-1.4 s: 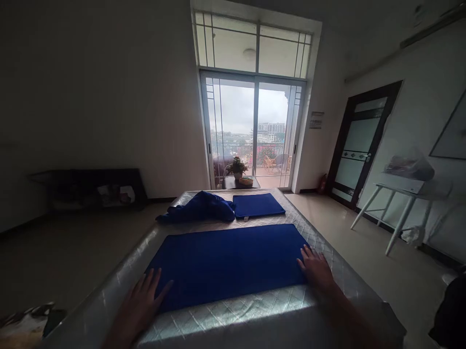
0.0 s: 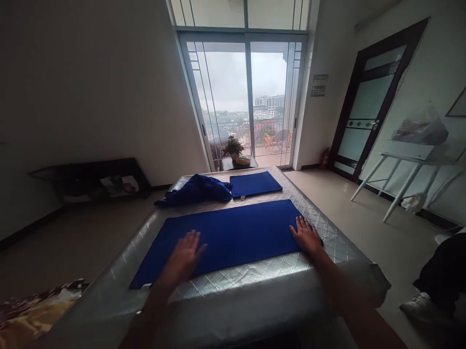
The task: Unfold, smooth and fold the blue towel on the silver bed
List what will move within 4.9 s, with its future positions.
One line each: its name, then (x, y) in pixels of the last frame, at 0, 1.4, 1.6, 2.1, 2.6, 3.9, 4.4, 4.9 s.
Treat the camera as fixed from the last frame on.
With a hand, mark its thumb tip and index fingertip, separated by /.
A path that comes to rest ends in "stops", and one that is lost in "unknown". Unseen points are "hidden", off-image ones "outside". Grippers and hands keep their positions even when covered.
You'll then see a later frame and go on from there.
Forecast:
left hand: (203, 247)/(199, 235) (167, 246)/(159, 239) (167, 246)/(159, 239) (165, 247)/(157, 240) (167, 241)/(157, 239) (184, 219)/(176, 216) stops

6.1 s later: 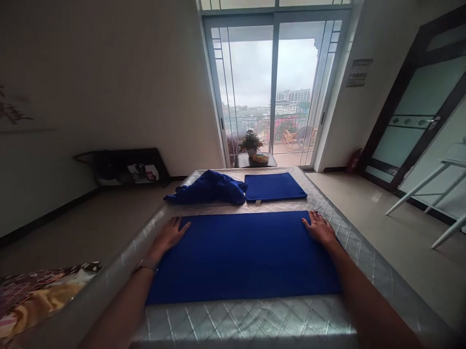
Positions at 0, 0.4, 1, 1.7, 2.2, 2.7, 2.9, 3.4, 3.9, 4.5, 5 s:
left hand: (188, 223)/(181, 216) (189, 222)/(181, 216) (188, 222)/(182, 216) (222, 221)/(223, 215) (225, 223)/(223, 214) unknown
right hand: (304, 218)/(311, 210) (259, 218)/(262, 210) (295, 218)/(301, 210) (303, 217)/(310, 211) (303, 217)/(309, 210) (304, 218)/(311, 211) (303, 218)/(305, 210) (248, 223)/(252, 214) (304, 219)/(311, 211) stops

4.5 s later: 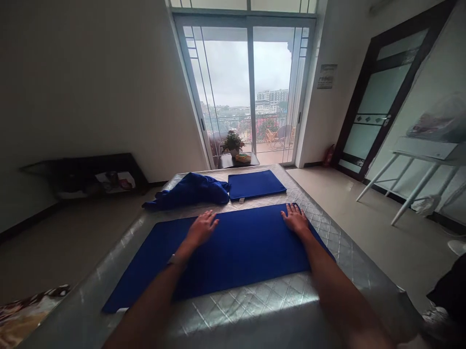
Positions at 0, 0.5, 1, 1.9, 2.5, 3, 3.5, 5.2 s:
left hand: (216, 221)/(215, 214) (211, 222)/(206, 215) (169, 225)/(163, 222) (169, 226)/(164, 221) (177, 223)/(174, 216) (234, 224)/(228, 216) unknown
right hand: (283, 212)/(288, 205) (282, 212)/(288, 205) (283, 212)/(288, 205) (253, 217)/(257, 208) (285, 210)/(289, 203) (261, 220)/(264, 211) (262, 220)/(265, 211) (273, 222)/(276, 213)

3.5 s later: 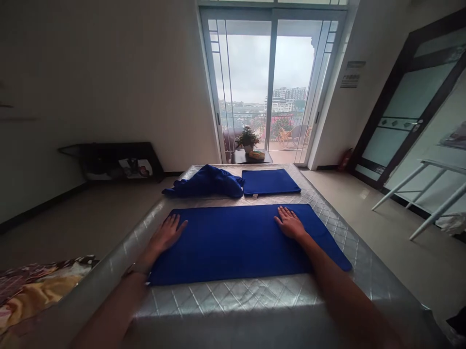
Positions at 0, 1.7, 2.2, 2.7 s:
right hand: (275, 217)/(278, 208) (287, 220)/(290, 211) (256, 214)/(260, 206) (295, 212)/(298, 205)

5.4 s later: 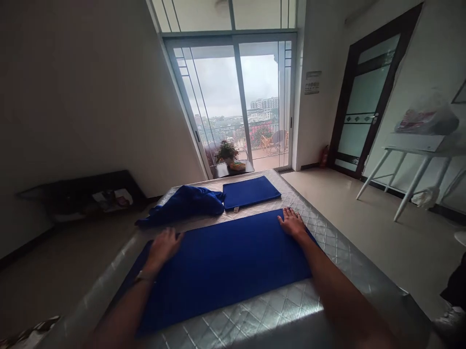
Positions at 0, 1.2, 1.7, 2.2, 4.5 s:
left hand: (186, 233)/(178, 230) (165, 242)/(160, 238) unknown
right hand: (279, 215)/(285, 208) (282, 215)/(287, 207) (222, 231)/(227, 221) (284, 215)/(290, 207) (295, 244)/(301, 230)

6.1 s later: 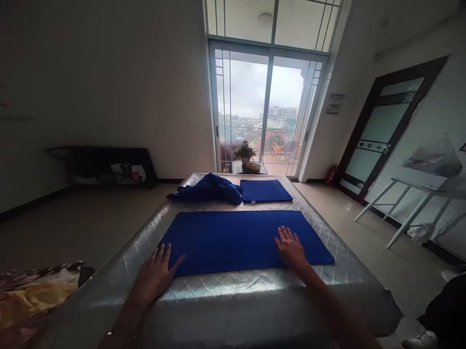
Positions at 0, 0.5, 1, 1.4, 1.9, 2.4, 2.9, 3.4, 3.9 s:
left hand: (181, 260)/(175, 246) (177, 269)/(178, 256) (167, 276)/(168, 258) (246, 242)/(239, 230) unknown
right hand: (276, 239)/(279, 228) (274, 241)/(280, 231) (303, 240)/(309, 231) (304, 240)/(309, 232) (304, 240)/(309, 232) (305, 239)/(310, 232) (243, 236)/(247, 225) (292, 232)/(298, 225) (298, 232)/(304, 225)

